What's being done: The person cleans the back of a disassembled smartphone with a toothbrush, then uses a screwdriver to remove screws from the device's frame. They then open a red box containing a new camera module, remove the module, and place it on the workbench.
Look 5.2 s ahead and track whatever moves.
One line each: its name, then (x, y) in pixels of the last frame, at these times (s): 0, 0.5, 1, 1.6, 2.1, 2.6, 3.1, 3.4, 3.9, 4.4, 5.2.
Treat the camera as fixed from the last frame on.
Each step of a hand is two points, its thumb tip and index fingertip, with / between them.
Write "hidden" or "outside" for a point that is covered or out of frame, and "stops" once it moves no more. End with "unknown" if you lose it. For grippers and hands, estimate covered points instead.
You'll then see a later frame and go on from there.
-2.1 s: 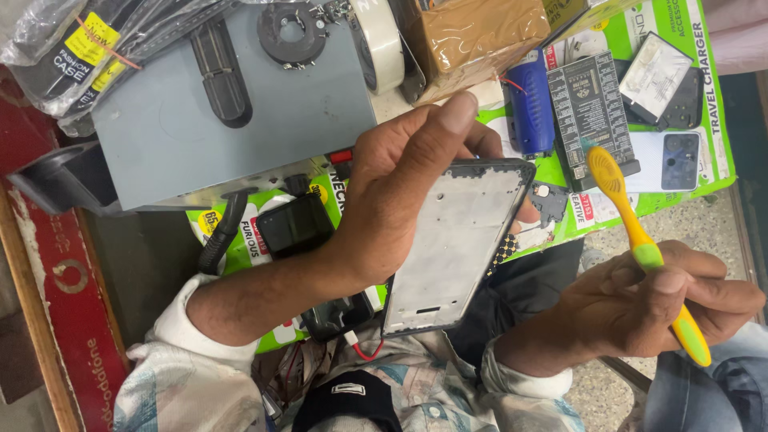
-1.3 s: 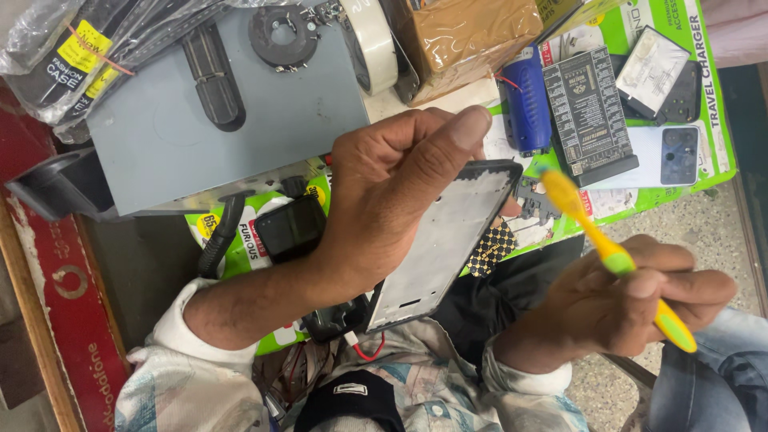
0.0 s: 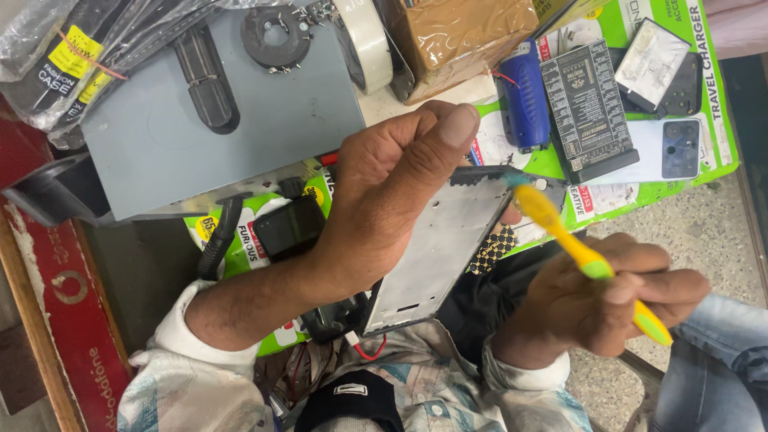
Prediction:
silver and black smartphone frame: (436, 250) (433, 251) (430, 252) (434, 251) (434, 239) (417, 230) (429, 242) (435, 239) (436, 247) (437, 239) (443, 239)
yellow and green toothbrush: (592, 263) (543, 280) (627, 204) (589, 212) (668, 192) hidden hidden hidden hidden hidden hidden
left hand: (451, 127)/(460, 184) (446, 97)/(465, 163) (432, 105)/(447, 154) (448, 120)/(458, 186) (418, 114)/(444, 148) (426, 103)/(433, 150) (470, 131)/(432, 195) (472, 152)/(428, 203) (470, 133)/(427, 203) (446, 103)/(462, 174) (438, 127)/(449, 187)
right hand: (630, 278)/(638, 282) (554, 296)/(585, 303) (641, 233)/(652, 256) (607, 234)/(617, 258) (669, 211)/(686, 229) (508, 1)/outside (455, 186)/(484, 142) (477, 185)/(486, 156) (491, 192)/(488, 158) (537, 221)/(525, 149) (568, 202)/(578, 180)

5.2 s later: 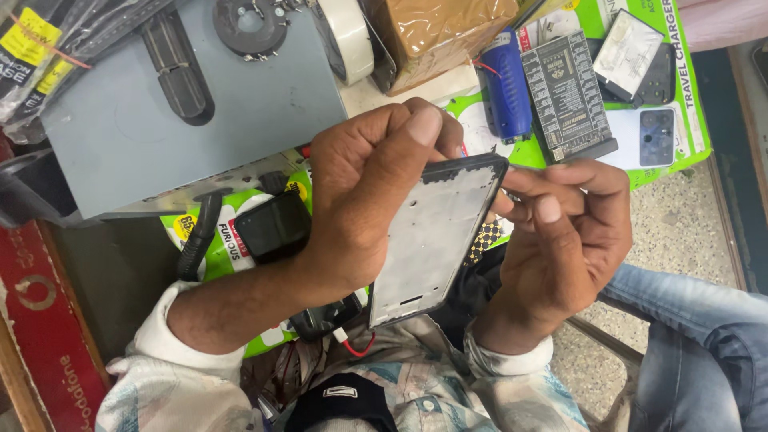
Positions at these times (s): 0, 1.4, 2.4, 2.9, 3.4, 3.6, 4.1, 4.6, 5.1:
silver and black smartphone frame: (430, 240) (475, 222) (467, 128) (520, 171) (512, 204) (527, 225) (528, 234) stops
blue precision screwdriver: (454, 133) (454, 133) hidden hidden (689, 310) (548, 307) (520, 296) (513, 295) (514, 297)
left hand: (422, 125)/(434, 186) (510, 212)/(470, 187) (391, 117)/(357, 105) (440, 155)/(422, 124) (465, 210)/(488, 175) (472, 222)/(486, 169) (470, 240)/(528, 204) (479, 243)/(507, 200) (491, 240)/(505, 206)
right hand: (554, 199)/(563, 176) (526, 226)/(526, 204) (594, 141)/(585, 139) (491, 189)/(499, 159) (696, 317)/(682, 312) (551, 323)/(570, 297) (515, 310)/(546, 283) (505, 299)/(534, 287) (503, 296)/(526, 283)

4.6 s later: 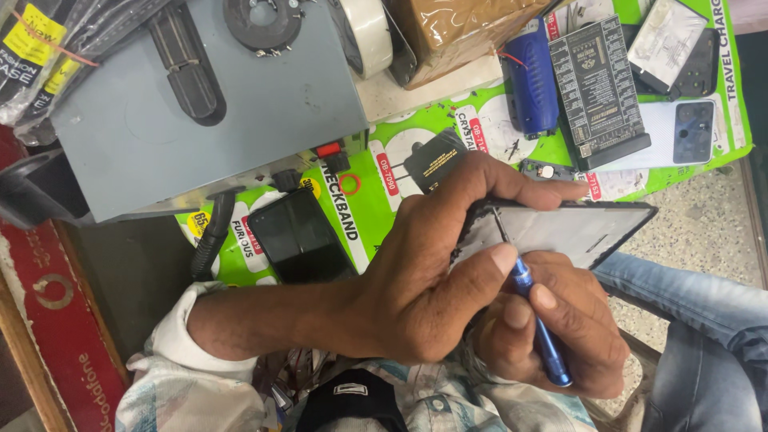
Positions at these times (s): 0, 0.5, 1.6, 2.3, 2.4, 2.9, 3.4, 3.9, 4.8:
silver and black smartphone frame: (550, 235) (552, 235) (546, 211) (557, 214) (560, 214) (588, 256) (588, 240) (586, 248) (592, 240)
blue precision screwdriver: (532, 300) (535, 300) (576, 293) (659, 279) (665, 280) (726, 325) (728, 305) (743, 312) (669, 321)
left hand: (497, 248)/(528, 201) (509, 243)/(524, 206) (531, 234)/(497, 191) (530, 234)/(496, 202) (528, 234)/(493, 199) (534, 270)/(497, 226) (538, 258)/(503, 221) (533, 266)/(507, 222) (548, 256)/(543, 179)
right hand: (522, 301)/(554, 291) (520, 297)/(545, 284) (555, 294)/(594, 292) (624, 282)/(646, 281) (622, 281)/(651, 283) (637, 307)/(668, 332) (645, 284)/(664, 308) (681, 288)/(664, 309) (587, 291)/(615, 312)

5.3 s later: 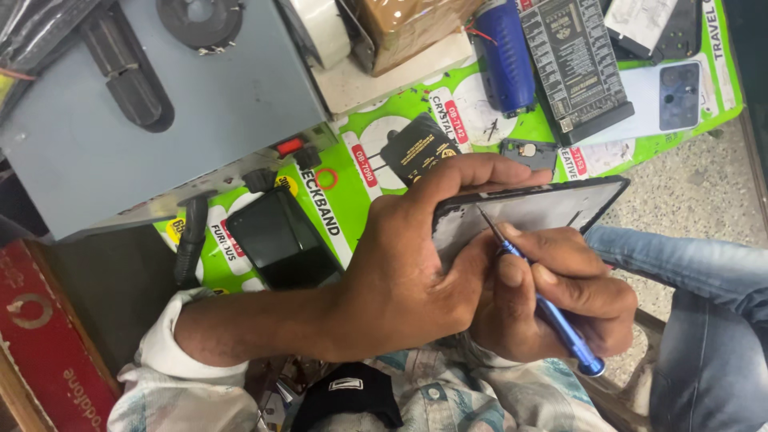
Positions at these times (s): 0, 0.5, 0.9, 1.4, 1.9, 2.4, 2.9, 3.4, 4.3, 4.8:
silver and black smartphone frame: (522, 220) (517, 217) (508, 209) (506, 206) (511, 205) (513, 202) (527, 207) (530, 210) (520, 209) (511, 198)
blue precision screwdriver: (538, 290) (518, 280) (517, 284) (513, 282) (512, 278) (512, 281) (521, 290) (525, 290) (519, 291) (520, 275)
left hand: (494, 236)/(507, 171) (486, 258)/(516, 183) (484, 231)/(506, 179) (477, 243)/(506, 181) (487, 226)/(504, 176) (488, 210)/(503, 170) (492, 214)/(505, 182) (517, 249)/(511, 186) (491, 237)/(501, 186) (483, 208)/(498, 162)
right hand: (518, 260)/(552, 273) (489, 261)/(529, 267) (495, 257)/(529, 267) (488, 259)/(522, 264) (487, 249)/(522, 260) (497, 246)/(530, 264) (507, 256)/(540, 277) (498, 256)/(537, 272) (496, 257)/(533, 270) (507, 236)/(532, 261)

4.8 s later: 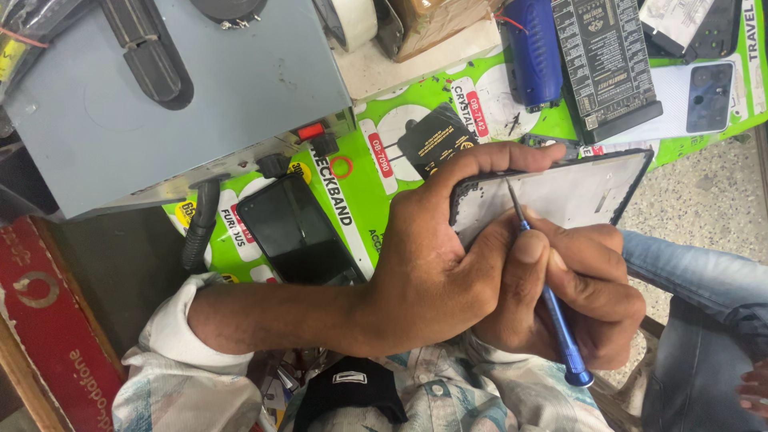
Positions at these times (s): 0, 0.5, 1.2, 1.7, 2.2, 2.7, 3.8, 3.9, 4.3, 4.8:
silver and black smartphone frame: (546, 202) (570, 219) (571, 208) (570, 214) (563, 214) (558, 205) (600, 247) (597, 245) (578, 234) (585, 230)
blue precision screwdriver: (546, 282) (550, 306) (559, 296) (550, 297) (548, 296) (555, 288) (747, 293) (746, 290) (717, 274) (709, 294)
left hand: (515, 210)/(535, 162) (526, 235)/(548, 193) (543, 218)/(552, 166) (520, 250)/(557, 179) (526, 259)/(550, 186) (517, 225)/(548, 171) (473, 155)/(543, 161) (471, 153)/(530, 161) (472, 152)/(517, 165) (451, 140)/(501, 147)
right hand: (534, 240)/(559, 268) (526, 274)/(564, 292) (560, 243)/(584, 289) (524, 265)/(562, 282) (518, 272)/(560, 280) (555, 276)/(593, 284) (662, 263)/(677, 261) (667, 266)/(682, 263) (717, 243)/(727, 252) (751, 267)/(752, 277)

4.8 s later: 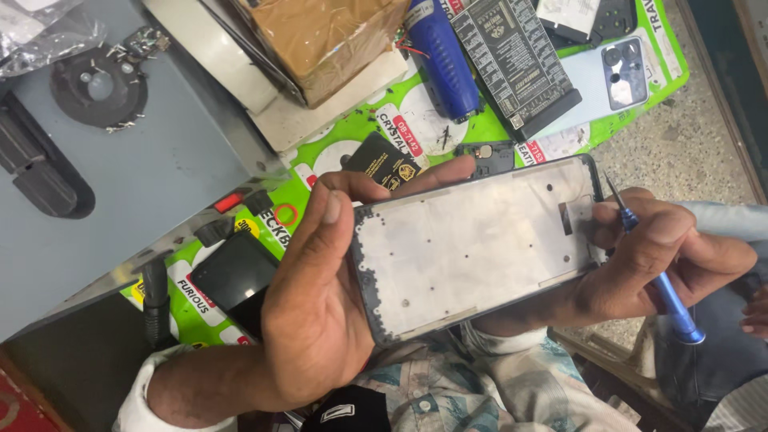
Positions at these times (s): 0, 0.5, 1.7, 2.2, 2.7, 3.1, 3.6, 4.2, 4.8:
silver and black smartphone frame: (478, 248) (484, 248) (459, 312) (445, 272) (438, 282) (434, 284) (430, 287) (427, 295) (421, 311)
blue precision screwdriver: (652, 260) (646, 264) (598, 279) (603, 253) (559, 279) (561, 279) (557, 280) (515, 275) (521, 276)
left hand: (333, 192)/(383, 188) (335, 192)/(389, 188) (474, 300)/(479, 216) (440, 277)/(438, 196) (446, 275)/(445, 184) (443, 278)/(448, 183) (444, 280)/(448, 183) (460, 281)/(469, 196) (449, 290)/(465, 207)
right hand: (678, 228)/(687, 235) (660, 232)/(678, 242) (588, 270)/(612, 253) (571, 218)/(610, 219) (509, 234)/(545, 242) (511, 235)/(547, 238) (502, 238)/(544, 237) (462, 222)/(500, 236) (460, 239)/(496, 248)

